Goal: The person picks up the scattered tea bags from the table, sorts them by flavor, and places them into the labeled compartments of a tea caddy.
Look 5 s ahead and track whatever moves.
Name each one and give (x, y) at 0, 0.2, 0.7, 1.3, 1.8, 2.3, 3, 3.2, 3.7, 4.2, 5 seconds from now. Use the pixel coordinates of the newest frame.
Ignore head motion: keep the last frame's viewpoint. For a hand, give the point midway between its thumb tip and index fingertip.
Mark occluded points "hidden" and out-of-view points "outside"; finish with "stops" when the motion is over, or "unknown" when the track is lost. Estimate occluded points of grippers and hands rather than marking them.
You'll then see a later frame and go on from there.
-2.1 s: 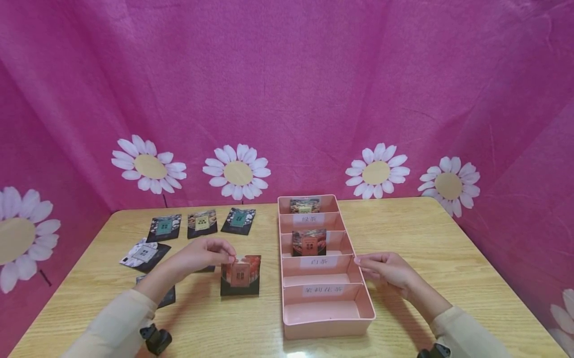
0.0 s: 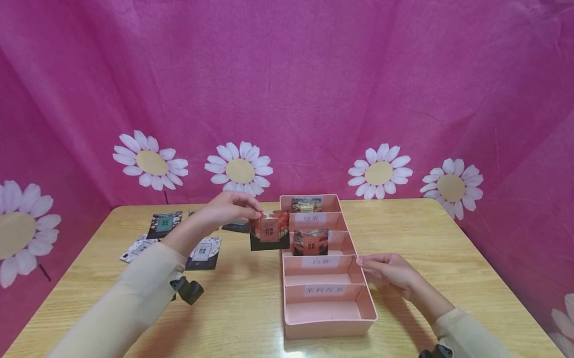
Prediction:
red and black tea bag: (269, 231) (282, 226) (303, 222) (313, 238) (315, 239) (315, 244) stops
left hand: (266, 213) (277, 208) (298, 204) (307, 221) (308, 223) (310, 227) (312, 232) (307, 226) (270, 226) (238, 233) (211, 249)

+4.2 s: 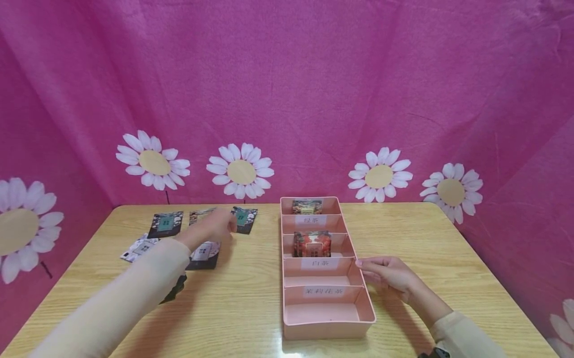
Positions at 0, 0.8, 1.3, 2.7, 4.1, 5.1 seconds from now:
white and black tea bag: (204, 254) (204, 253) (218, 261) (233, 272) (242, 269) (253, 258)
left hand: (238, 233) (211, 249) (224, 257) (234, 261) (241, 248) (250, 240)

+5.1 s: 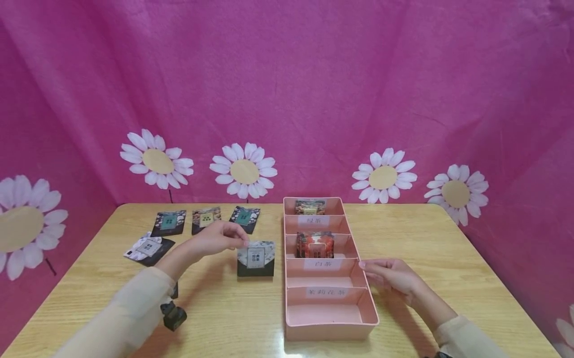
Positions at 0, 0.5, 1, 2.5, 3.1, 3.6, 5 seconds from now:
white and black tea bag: (256, 259) (256, 253) (258, 244) (291, 244) (300, 244) (311, 247) (322, 275)
left hand: (253, 240) (251, 235) (252, 228) (283, 224) (293, 226) (302, 228) (313, 258)

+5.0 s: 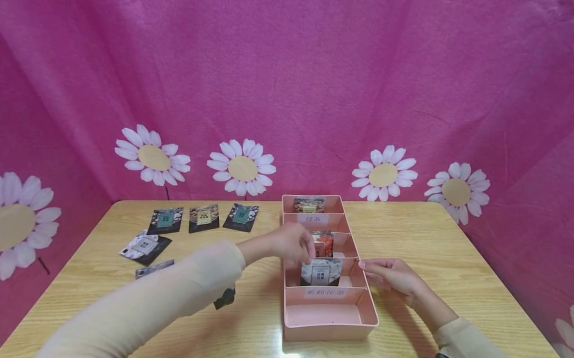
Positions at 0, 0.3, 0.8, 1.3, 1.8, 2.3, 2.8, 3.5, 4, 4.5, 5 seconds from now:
teal and black floral tea bag: (241, 217) (241, 217) (241, 217) (241, 217) (241, 217) (243, 221) (248, 239) (249, 260) stops
left hand: (312, 257) (314, 262) (299, 229) (258, 215) (248, 215) (249, 228) (253, 244) (251, 264) (246, 251) stops

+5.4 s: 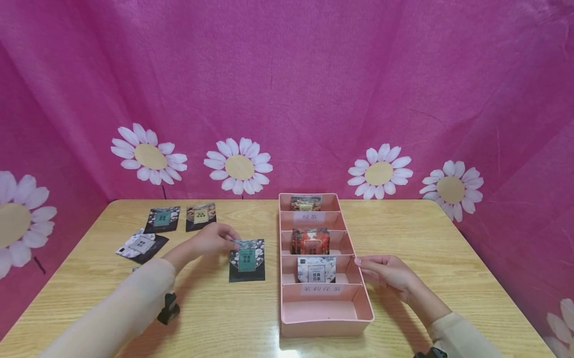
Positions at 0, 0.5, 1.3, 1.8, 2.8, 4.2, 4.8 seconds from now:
teal and black floral tea bag: (247, 260) (250, 259) (255, 256) (259, 254) (270, 259) (316, 286) (325, 303)
left hand: (246, 241) (249, 240) (250, 236) (252, 233) (265, 237) (306, 267) (316, 282)

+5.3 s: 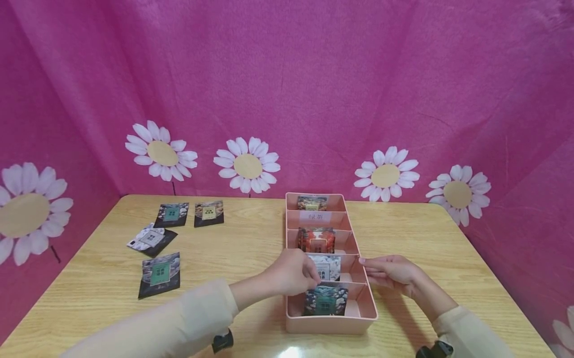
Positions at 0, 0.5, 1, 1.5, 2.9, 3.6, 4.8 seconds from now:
green and gray tea bag: (160, 274) (160, 274) (160, 274) (162, 275) (200, 276) (228, 270) (230, 268)
left hand: (320, 281) (304, 264) (243, 253) (193, 262) (211, 271) (238, 266) (227, 253)

